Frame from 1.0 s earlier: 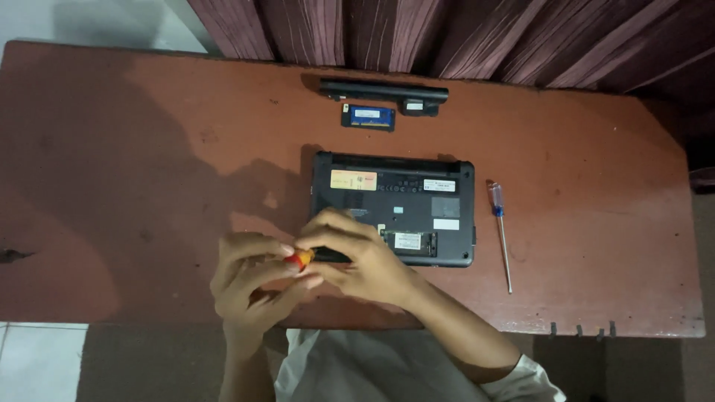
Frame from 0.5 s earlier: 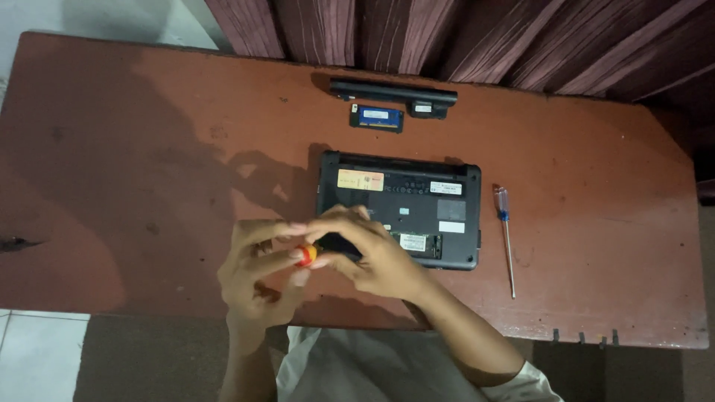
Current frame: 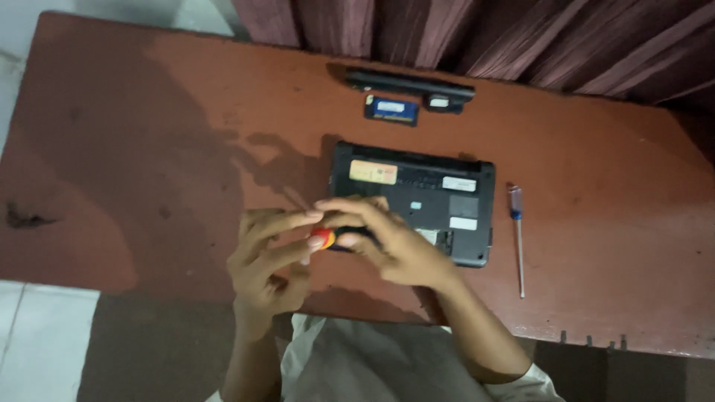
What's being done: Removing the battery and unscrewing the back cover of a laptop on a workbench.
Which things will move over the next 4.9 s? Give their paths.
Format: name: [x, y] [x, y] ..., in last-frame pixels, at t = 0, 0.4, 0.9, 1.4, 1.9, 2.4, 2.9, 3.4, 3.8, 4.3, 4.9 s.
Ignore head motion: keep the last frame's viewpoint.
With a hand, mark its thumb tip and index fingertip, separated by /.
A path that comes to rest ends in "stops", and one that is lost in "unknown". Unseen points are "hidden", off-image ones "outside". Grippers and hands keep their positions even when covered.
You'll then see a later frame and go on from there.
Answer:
yellow screwdriver with red cap: [324, 238] [322, 248] [332, 252] [324, 244] [315, 236] [332, 239] [368, 206] [395, 196] [435, 202] [457, 236] [452, 242]
tiny dark screw: hidden hidden hidden hidden hidden hidden hidden [337, 222] [326, 183] [315, 139] [302, 93]
left hand: [300, 251]/[324, 242] [295, 259]/[322, 256] [296, 254]/[332, 255] [313, 254]/[325, 249] [300, 250]/[325, 245] [331, 245]/[333, 239] [318, 250]/[326, 217] [332, 228]/[338, 221] [290, 125]/[288, 132] [286, 102]/[290, 101] [292, 95]/[291, 70]
right hand: [340, 241]/[320, 202] [336, 256]/[317, 217] [319, 262]/[327, 217] [325, 255]/[332, 211] [332, 249]/[321, 213] [326, 248]/[321, 228] [361, 217]/[358, 195] [391, 204]/[392, 174] [433, 208]/[436, 182] [456, 243]/[451, 224] [447, 250]/[446, 229]

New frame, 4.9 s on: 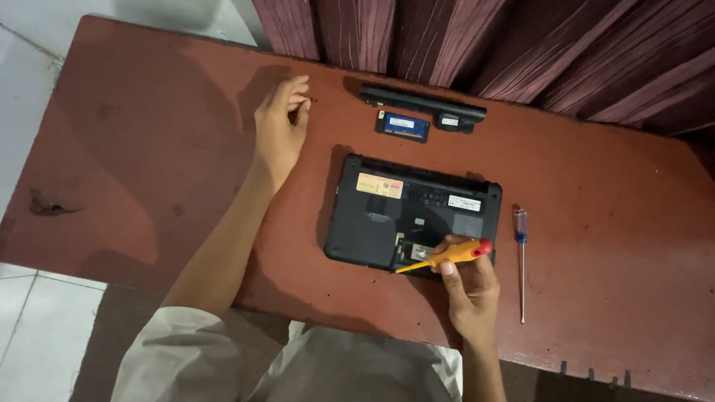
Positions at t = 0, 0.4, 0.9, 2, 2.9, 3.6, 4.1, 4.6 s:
yellow screwdriver with red cap: [450, 256] [449, 255] [448, 253] [564, 196] [530, 178] [583, 249] [580, 255] [588, 262]
left hand: [306, 102]/[306, 78] [304, 106]/[313, 82] [305, 102]/[304, 86] [366, 209]/[352, 151] [363, 204]/[353, 151] [379, 252]/[402, 172] [428, 282]/[426, 260] [436, 276]/[435, 169]
right hand: [445, 263]/[446, 242] [441, 264]/[443, 242] [440, 264]/[442, 240] [546, 194]/[572, 180] [516, 183]/[530, 166] [577, 247]/[587, 251] [564, 258]/[592, 258] [463, 278]/[523, 235]

